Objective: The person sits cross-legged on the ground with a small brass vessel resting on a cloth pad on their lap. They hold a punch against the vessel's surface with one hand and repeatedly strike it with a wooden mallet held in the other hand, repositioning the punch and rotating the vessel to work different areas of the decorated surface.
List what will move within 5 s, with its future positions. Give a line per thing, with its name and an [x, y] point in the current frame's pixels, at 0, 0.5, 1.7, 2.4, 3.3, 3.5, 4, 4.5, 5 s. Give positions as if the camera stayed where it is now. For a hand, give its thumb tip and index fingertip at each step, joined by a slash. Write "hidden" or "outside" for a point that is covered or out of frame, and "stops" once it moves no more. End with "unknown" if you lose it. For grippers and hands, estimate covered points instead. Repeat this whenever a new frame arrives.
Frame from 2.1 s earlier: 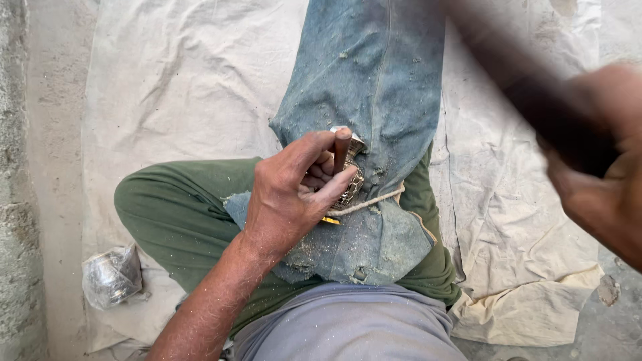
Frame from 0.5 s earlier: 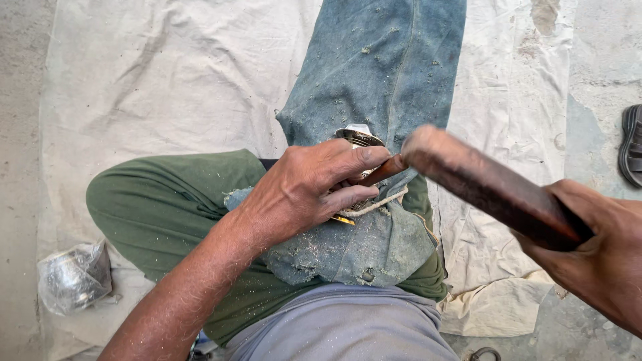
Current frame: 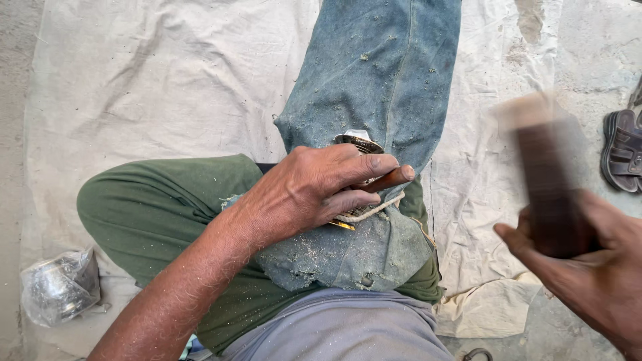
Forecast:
dark wooden mallet stick: [548, 186] [597, 195] [576, 164] [423, 139] [420, 148] [418, 154] [565, 143] [426, 153] [522, 115]
brown engraving punch: [384, 182] [390, 185] [373, 164] [355, 161] [349, 157] [349, 157] [348, 154] stops
left hand: [375, 204]/[397, 161] [377, 209]/[404, 169] [374, 187]/[380, 143] [353, 182]/[361, 145] [349, 174]/[350, 136] [350, 175]/[350, 135] [348, 173]/[348, 131] stops
right hand: [508, 243]/[534, 233] [512, 256]/[535, 234] [504, 214]/[528, 186] [452, 189]/[455, 161] [455, 179]/[463, 155] [462, 185]/[467, 162] [489, 169]/[511, 137] [478, 183]/[486, 159] [475, 173]/[492, 144]

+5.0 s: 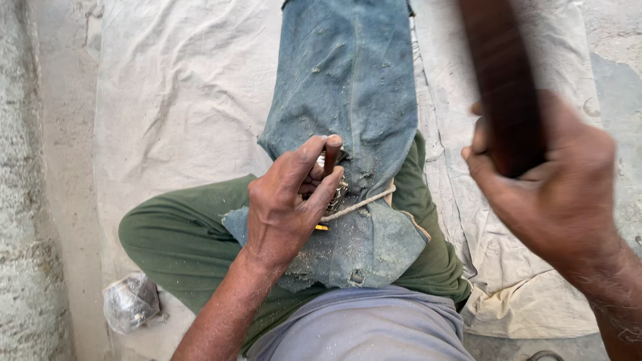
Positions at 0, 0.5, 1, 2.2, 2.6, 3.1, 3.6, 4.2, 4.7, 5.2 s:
dark wooden mallet stick: [505, 85] [430, 143] [593, 108] [421, 153] [578, 104] [566, 174] [504, 184] [544, 190] [437, 187] [525, 236]
brown engraving punch: [330, 158] [330, 164] [331, 161] [335, 177] [339, 168] [366, 165] [371, 170] [377, 172] [314, 159] [310, 164]
left hand: [339, 175]/[326, 137] [337, 174]/[325, 139] [339, 173]/[328, 139] [341, 186]/[334, 158] [346, 180]/[341, 153] [361, 187]/[376, 149] [361, 194]/[374, 154] [366, 196]/[395, 156] [320, 186]/[325, 143] [322, 191]/[317, 149]
right hand: [469, 155]/[480, 122] [496, 177]/[504, 145] [495, 164]/[511, 129] [472, 169]/[473, 131] [492, 173]/[502, 145] [485, 218]/[509, 183] [472, 243]/[491, 221] [478, 245]/[497, 232] [402, 231]/[407, 203] [434, 237]/[461, 210]

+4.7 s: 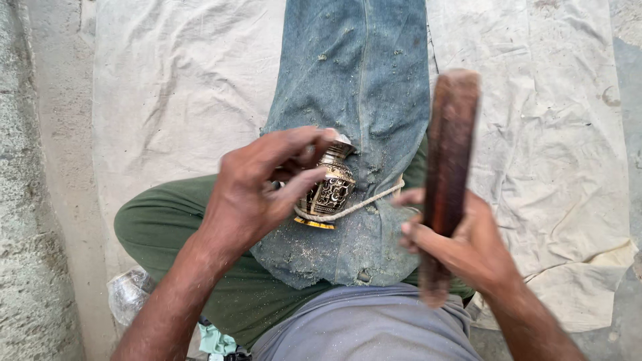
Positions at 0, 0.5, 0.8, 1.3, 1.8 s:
dark wooden mallet stick: [446, 180] [541, 236] [586, 162] outside [580, 210]
brown engraving punch: [319, 151] [315, 156] [367, 164] [379, 173] [396, 192]
left hand: [325, 180]/[331, 135] [327, 185]/[322, 141] [369, 189]/[376, 144] [383, 195]/[392, 155] [381, 203]/[401, 173]
right hand: [409, 225]/[414, 197] [443, 234]/[474, 207] [491, 207]/[511, 189] [634, 206]/outside [600, 241]/[619, 223]

